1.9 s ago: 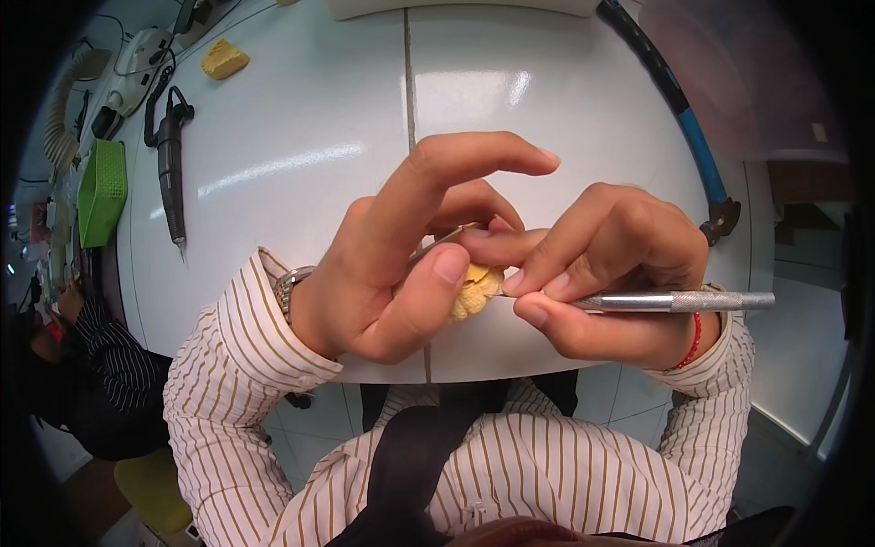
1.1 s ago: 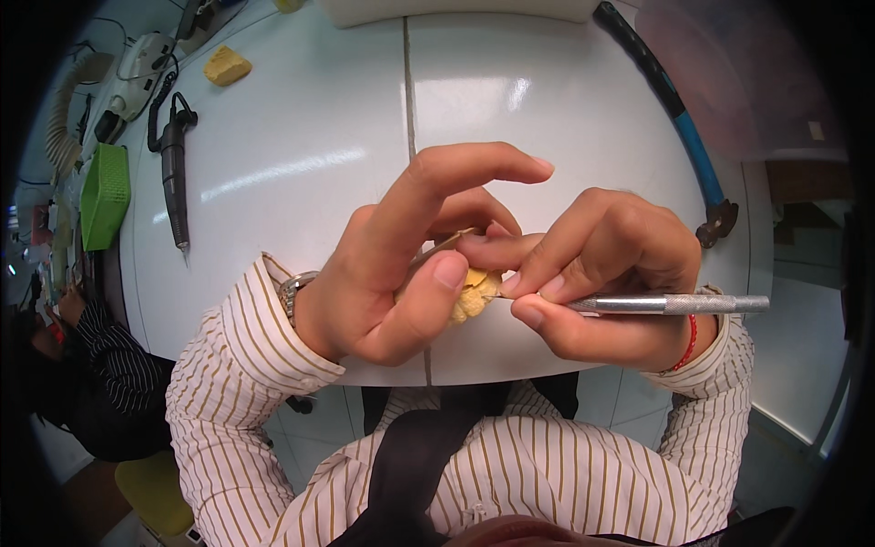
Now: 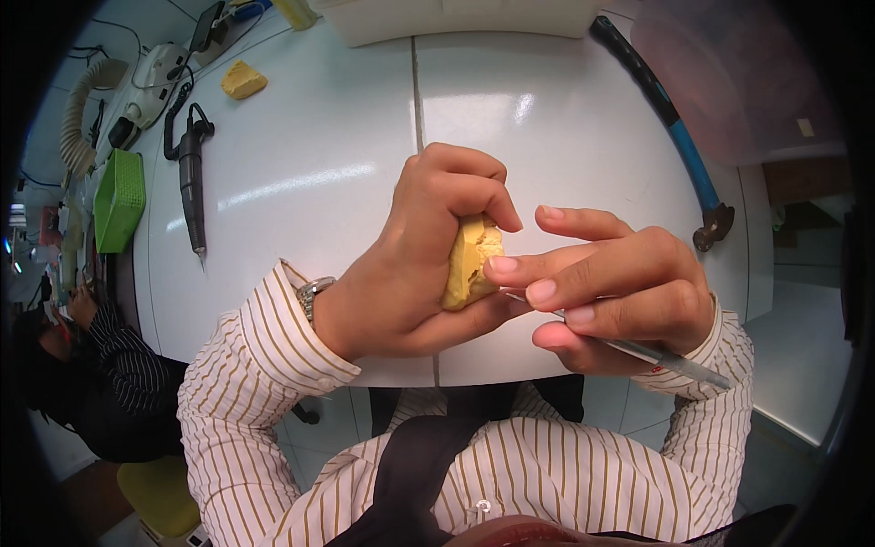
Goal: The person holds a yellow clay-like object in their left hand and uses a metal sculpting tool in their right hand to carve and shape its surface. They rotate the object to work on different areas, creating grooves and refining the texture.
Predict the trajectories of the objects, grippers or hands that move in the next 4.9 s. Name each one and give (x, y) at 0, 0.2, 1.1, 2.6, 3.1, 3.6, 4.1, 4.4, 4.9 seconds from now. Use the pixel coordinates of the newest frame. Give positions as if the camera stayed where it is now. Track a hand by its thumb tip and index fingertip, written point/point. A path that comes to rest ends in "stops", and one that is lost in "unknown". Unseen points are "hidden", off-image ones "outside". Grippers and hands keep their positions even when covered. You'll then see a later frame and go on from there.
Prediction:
yellow dental plaster cast: (472, 260) (471, 261) (474, 300) (479, 281) (479, 281) stops
silver metal carving knife: (618, 343) (615, 351) (641, 323) (612, 338) (619, 333) (610, 333) stops
left hand: (509, 298)/(510, 215) (512, 293)/(509, 217) (524, 350)/(513, 257) (530, 350)/(522, 216) (523, 340)/(517, 215) (520, 343)/(509, 212) (513, 354)/(516, 216) (517, 366)/(518, 217) (517, 362)/(517, 219)
right hand: (533, 335)/(575, 317) (544, 329)/(583, 321) (565, 323)/(616, 294) (520, 353)/(569, 323) (523, 329)/(569, 312) (517, 336)/(568, 311) (521, 350)/(569, 315) (526, 361)/(572, 310) (523, 354)/(569, 312)

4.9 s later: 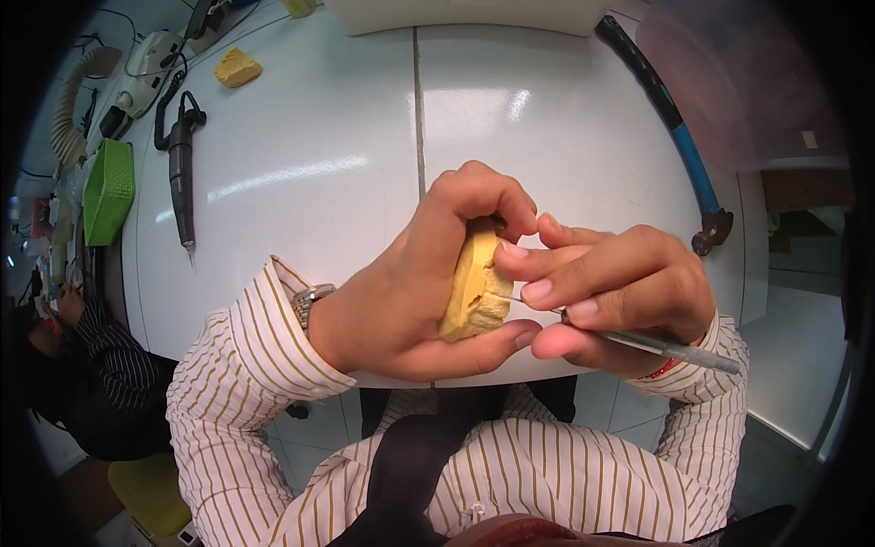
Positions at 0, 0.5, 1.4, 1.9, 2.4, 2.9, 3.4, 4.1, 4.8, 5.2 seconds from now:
yellow dental plaster cast: (477, 283) (479, 280) (483, 283) (483, 290) (477, 289) (478, 287) (479, 285) (476, 256) (472, 262) (474, 264)
silver metal carving knife: (618, 336) (617, 338) (618, 341) (629, 331) (629, 333) (627, 335) (633, 321) (649, 288) (618, 319) (621, 315)
left hand: (521, 365)/(527, 217) (522, 367)/(527, 213) (530, 359)/(528, 209) (530, 354)/(528, 221) (527, 358)/(523, 224) (527, 358)/(523, 224) (521, 327)/(531, 216) (521, 311)/(515, 204) (506, 301)/(518, 211) (506, 301)/(519, 212)
right hand: (529, 359)/(581, 317) (531, 361)/(583, 318) (529, 362)/(576, 323) (544, 377)/(585, 323) (541, 373)/(580, 328) (534, 360)/(581, 320) (551, 345)/(595, 297) (585, 315)/(623, 241) (523, 327)/(563, 298) (524, 331)/(563, 295)

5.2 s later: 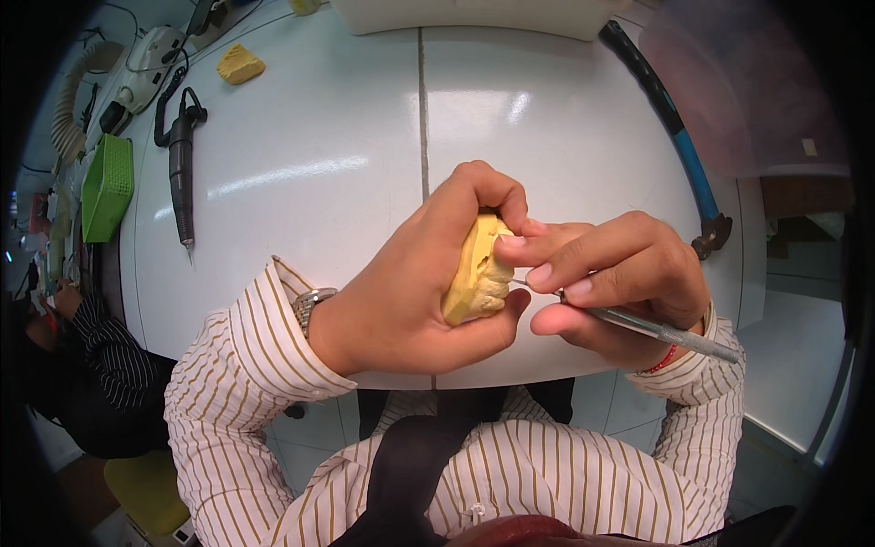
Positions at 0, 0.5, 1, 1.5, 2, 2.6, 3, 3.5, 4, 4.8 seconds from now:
yellow dental plaster cast: (479, 267) (480, 266) (480, 269) (481, 269) (482, 267) (488, 228) (481, 167) (503, 84) (511, 143) (491, 211)
silver metal carving knife: (625, 320) (620, 330) (625, 318) (628, 320) (624, 323) (671, 213) (608, 108) (623, 72) (622, 103) (601, 110)
left hand: (509, 304)/(525, 217) (513, 304)/(525, 213) (523, 332)/(525, 221) (527, 343)/(523, 218) (525, 330)/(520, 211) (534, 266)/(525, 203) (473, 104)/(511, 141) (479, 28)/(543, 48) (480, 66)/(555, 100) (479, 103)/(544, 176)
right hand: (529, 335)/(568, 299) (528, 331)/(567, 302) (532, 334)/(579, 298) (532, 338)/(577, 299) (530, 332)/(571, 299) (599, 149)/(621, 142) (562, 55)/(566, 66) (612, 20)/(581, 29) (616, 42)/(566, 59) (566, 41)/(524, 65)

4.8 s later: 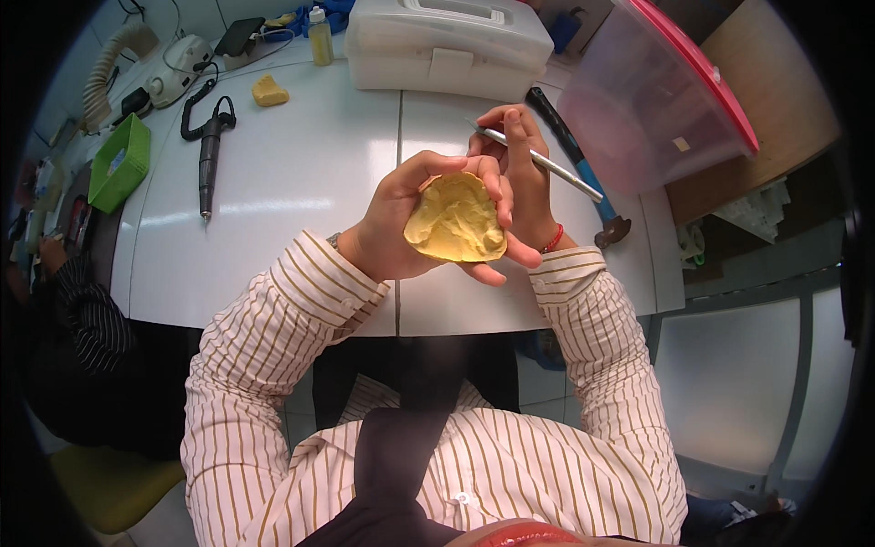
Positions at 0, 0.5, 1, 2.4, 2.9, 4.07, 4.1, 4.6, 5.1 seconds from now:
yellow dental plaster cast: (455, 219) (469, 244) (454, 207) (452, 197) (430, 183) (391, 161) (392, 159) (417, 157) (430, 177)
silver metal carving knife: (539, 159) (535, 169) (552, 171) (569, 178) (573, 188) (575, 133) (569, 126) (590, 118) (597, 136)
left hand: (454, 145)/(493, 195) (465, 166)/(513, 223) (416, 142)/(487, 170) (408, 129)/(487, 162) (397, 126)/(464, 134) (371, 116)/(428, 121) (373, 115)/(430, 121) (391, 109)/(461, 117) (407, 114)/(485, 143)
right hand: (516, 108)/(486, 127) (511, 120)/(477, 143) (538, 119)/(511, 129) (565, 122)/(525, 131) (570, 129)/(522, 132) (536, 74)/(505, 98) (539, 73)/(508, 97) (577, 77)/(542, 90) (594, 86)/(557, 74)

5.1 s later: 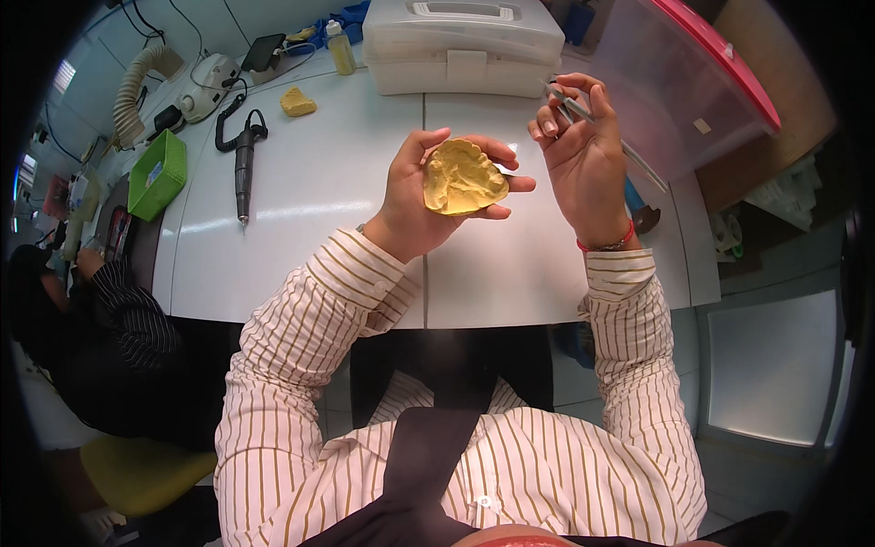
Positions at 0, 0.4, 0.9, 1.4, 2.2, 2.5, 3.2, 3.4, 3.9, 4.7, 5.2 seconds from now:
yellow dental plaster cast: (462, 178) (471, 188) (470, 208) (463, 208) (461, 207) (460, 204) (460, 207) (462, 206) (467, 210) (489, 197) (484, 193)
silver metal carving knife: (606, 135) (595, 147) (566, 239) (561, 260) (561, 254) (551, 269) (549, 271) (549, 272) (566, 259) (573, 235) (577, 246)
left hand: (439, 123)/(508, 147) (451, 135)/(528, 158) (432, 141)/(525, 185) (445, 244)/(503, 171) (440, 265)/(493, 172) (437, 259)/(487, 173) (447, 268)/(489, 177) (457, 270)/(490, 177) (457, 277)/(491, 180) (523, 234)/(492, 155) (525, 223)/(485, 153)
right hand: (601, 91)/(567, 82) (570, 111)/(559, 103) (510, 213)/(528, 201) (506, 246)/(529, 232) (502, 242)/(520, 229) (494, 253)/(512, 243) (495, 255)/(507, 243) (493, 253)/(500, 241) (517, 252)/(551, 227) (531, 227)/(551, 204) (524, 224)/(549, 215)

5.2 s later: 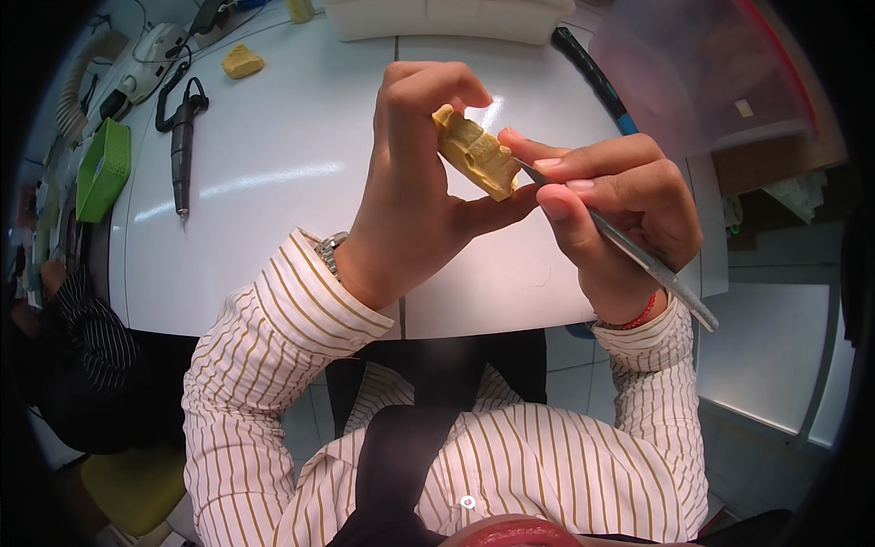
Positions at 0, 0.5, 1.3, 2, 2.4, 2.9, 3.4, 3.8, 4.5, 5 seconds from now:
yellow dental plaster cast: (477, 153) (478, 166) (477, 165) (480, 165) (478, 164) (501, 253) (486, 199) (483, 194) stops
silver metal carving knife: (619, 241) (612, 252) (615, 245) (617, 244) (617, 242) (655, 233) (625, 269) stops
left hand: (531, 194)/(480, 95) (514, 183)/(472, 128) (528, 201)/(472, 123) (525, 199)/(472, 122) (522, 193)/(469, 123) (570, 321)/(498, 212) (528, 216)/(480, 161) (522, 203)/(479, 154) (539, 220)/(484, 163) (534, 216)/(485, 160)
right hand: (542, 203)/(579, 192) (532, 211)/(571, 199) (534, 213)/(573, 194) (538, 207)/(575, 197) (539, 209)/(576, 196) (623, 235)/(637, 200) (543, 246)/(592, 225) (542, 233)/(588, 222) (547, 229)/(585, 218) (550, 225)/(582, 219)

